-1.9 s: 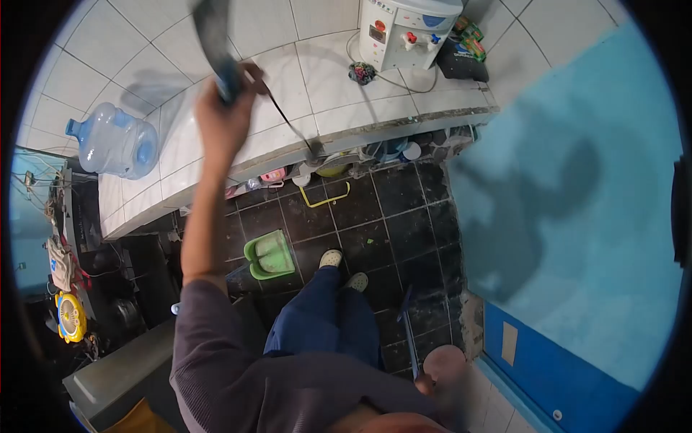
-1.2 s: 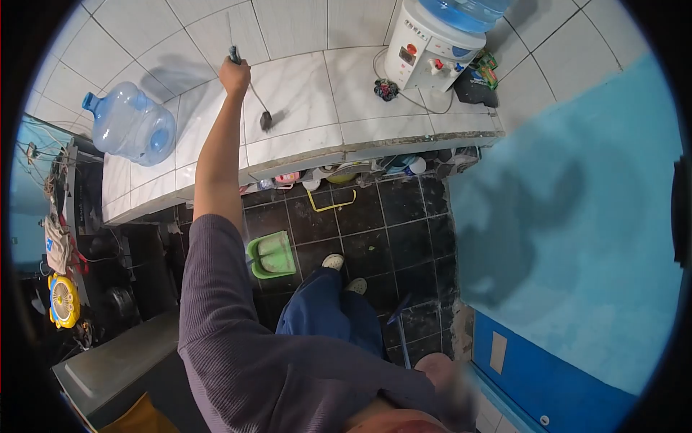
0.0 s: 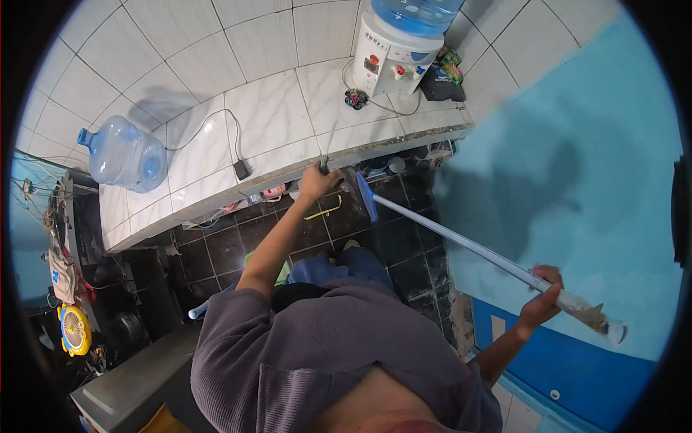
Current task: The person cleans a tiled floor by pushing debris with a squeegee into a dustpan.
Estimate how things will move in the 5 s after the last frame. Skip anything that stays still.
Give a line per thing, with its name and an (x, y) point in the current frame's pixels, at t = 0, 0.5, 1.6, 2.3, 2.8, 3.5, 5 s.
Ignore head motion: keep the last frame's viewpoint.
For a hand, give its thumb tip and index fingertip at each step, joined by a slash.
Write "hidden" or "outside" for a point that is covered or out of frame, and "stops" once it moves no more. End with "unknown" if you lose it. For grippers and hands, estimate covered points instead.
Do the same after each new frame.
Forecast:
metal putty scraper with teal handle: (324, 160) (354, 109) (231, 99) (271, 138) (288, 167) (320, 139) (340, 88)
blue long-handled broom: (476, 249) (489, 196) (404, 53) (477, 211) (504, 228) (505, 250) (480, 206)
small black and red round gadget: (356, 99) (356, 102) (252, 118) stops
left hand: (337, 172)/(326, 172) (348, 112)/(349, 109) (241, 109)/(232, 108) (274, 157)/(269, 155) (295, 181)/(295, 187) (316, 147)/(309, 151) (334, 92)/(330, 94)
right hand: (558, 288)/(541, 275) (574, 190)/(554, 192) (571, 66)/(541, 78) (611, 298)/(592, 311) (633, 345)/(615, 352) (610, 346)/(587, 362) (601, 247)/(579, 268)

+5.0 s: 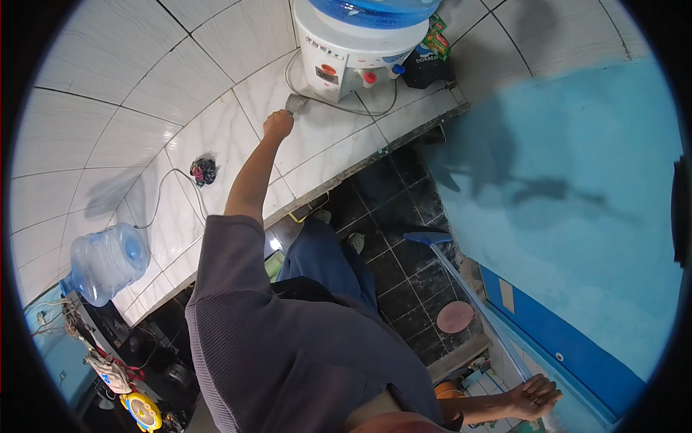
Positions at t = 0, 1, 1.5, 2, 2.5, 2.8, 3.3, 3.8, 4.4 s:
metal putty scraper with teal handle: (293, 106) (163, 194) (198, 222) (202, 227) (216, 264) (253, 325) (227, 396) (210, 371) (237, 367)
blue long-handled broom: (479, 306) (465, 264) (301, 221) outside outside (350, 405) (422, 432) (411, 365) (398, 386)
green dustpan with long blue handle: (275, 265) (275, 265) (275, 265) (275, 265) (275, 265) (275, 265) (275, 265) (276, 340) (271, 350)
left hand: (287, 116)/(284, 117) (178, 202)/(184, 198) (213, 240)/(219, 237) (217, 244)/(222, 241) (232, 284)/(230, 275) (269, 338)/(267, 333) (242, 395)/(237, 396) (222, 367)/(224, 365) (231, 361)/(243, 358)

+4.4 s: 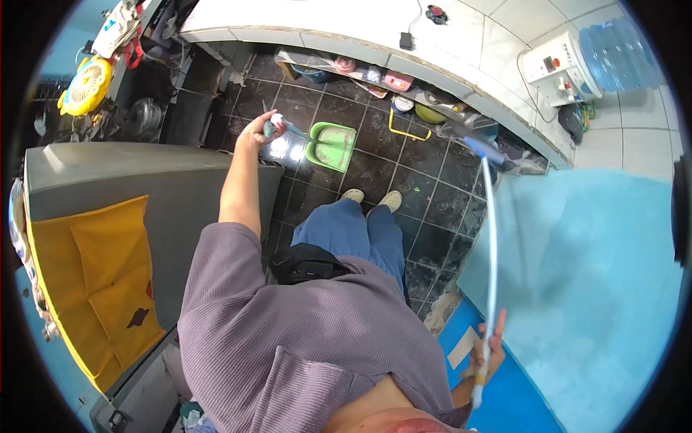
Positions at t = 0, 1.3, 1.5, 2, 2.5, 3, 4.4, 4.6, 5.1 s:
metal putty scraper with teal handle: (267, 123) (249, 193) (256, 184) (274, 174) (306, 157) (334, 157) (435, 155) (450, 145) (471, 139)
blue long-handled broom: (492, 254) (371, 152) (402, 186) (382, 170) (438, 256) (438, 203) (493, 214) (477, 221) (498, 248)
green dustpan with long blue handle: (328, 146) (314, 166) (317, 165) (329, 161) (352, 153) (369, 167) (440, 171) stops
left hand: (276, 110)/(287, 123) (257, 192)/(263, 199) (263, 185)/(269, 192) (281, 180)/(280, 185) (314, 165)/(312, 171) (337, 170)/(333, 176) (449, 162)/(440, 163) (462, 157)/(453, 155) (483, 151)/(473, 148)
right hand: (498, 337)/(498, 316) (382, 179)/(380, 175) (402, 220)/(404, 215) (380, 196)/(383, 189) (418, 281)/(422, 275) (425, 224)/(423, 221) (482, 225)/(479, 223) (463, 230)/(461, 228) (486, 257)/(483, 253)

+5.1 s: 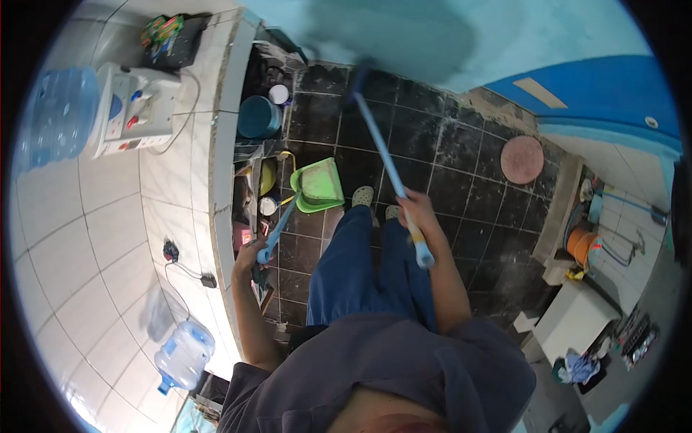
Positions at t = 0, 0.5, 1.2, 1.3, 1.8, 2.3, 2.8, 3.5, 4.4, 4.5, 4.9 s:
metal putty scraper with teal handle: (259, 268) hidden hidden hidden (277, 314) (284, 319) (220, 269) (206, 152) (213, 133) stops
blue long-handled broom: (387, 162) (416, 167) (452, 186) (449, 203) (347, 175) (352, 206) (385, 205) (374, 197) (378, 162) (380, 150) (383, 131)
green dustpan with long blue handle: (315, 186) (329, 179) (336, 187) (335, 187) (327, 200) (314, 223) (315, 205) stops
left hand: (264, 242)/(268, 244) (260, 229)/(258, 232) (251, 236)/(248, 246) (254, 241)/(254, 250) (267, 288)/(275, 292) (272, 300)/(280, 301) (233, 271)/(229, 277) (212, 157)/(200, 150) (215, 142)/(212, 139) (217, 140)/(214, 140) (218, 136)/(211, 136)
right hand: (399, 198)/(396, 189) (423, 202)/(419, 196) (452, 202)/(445, 210) (450, 223)/(445, 230) (362, 194)/(359, 193) (374, 238)/(371, 234) (407, 234)/(406, 229) (395, 225)/(402, 205) (396, 173)/(395, 161) (401, 156)/(396, 147) (401, 132)/(398, 125)

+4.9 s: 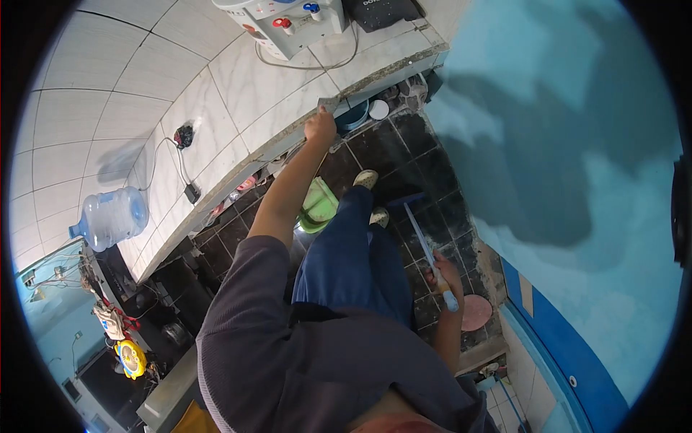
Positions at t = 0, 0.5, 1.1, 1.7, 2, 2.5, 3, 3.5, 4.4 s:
metal putty scraper with teal handle: (327, 107) (329, 109) (332, 108) (330, 109) (334, 107) (283, 119) (288, 112) (304, 103) (332, 100)
blue long-handled broom: (426, 247) (427, 228) (424, 225) (427, 225) (427, 223) (426, 223) (424, 211) stops
left hand: (326, 119)/(321, 110) (331, 122)/(321, 110) (346, 123)/(332, 110) (327, 128)/(322, 108) (329, 126)/(327, 106) (283, 128)/(279, 115) (287, 123)/(284, 110) (297, 114)/(302, 101) (324, 117)/(328, 98)
right hand: (436, 263)/(436, 252) (437, 237)/(438, 229) (434, 231)/(435, 223) (437, 230)/(436, 225) (438, 228)/(438, 222) (437, 231)/(437, 224) (434, 213)/(435, 208) (435, 223)/(436, 220) (433, 221)/(432, 214)

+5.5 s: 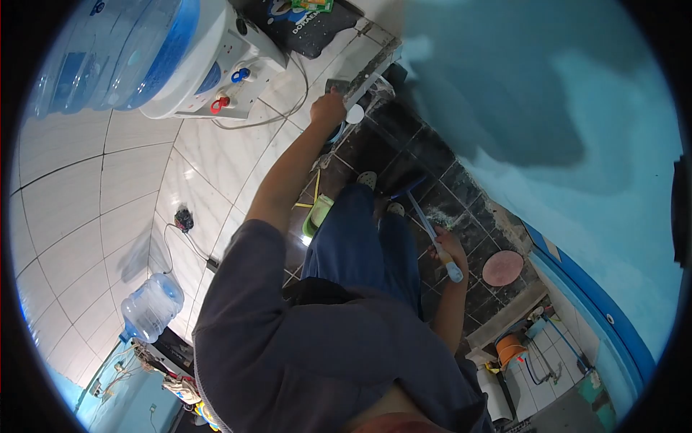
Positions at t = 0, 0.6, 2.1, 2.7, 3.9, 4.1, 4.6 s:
metal putty scraper with teal handle: (336, 91) (336, 104) (246, 101) (247, 104) (281, 160) (292, 148) (291, 142)
blue long-handled broom: (428, 228) (427, 227) (459, 214) (411, 239) (486, 266) (489, 257) (468, 254)
left hand: (337, 100)/(330, 90) (337, 118)/(331, 102) (255, 111)/(235, 87) (256, 113)/(234, 91) (287, 173)/(268, 158) (295, 162)/(278, 148) (292, 155)/(288, 151)
right hand: (437, 240)/(436, 229) (435, 240)/(434, 230) (517, 340)/(517, 340) (500, 330)/(499, 317) (509, 366)/(508, 365) (508, 364)/(506, 366) (502, 355)/(502, 349)

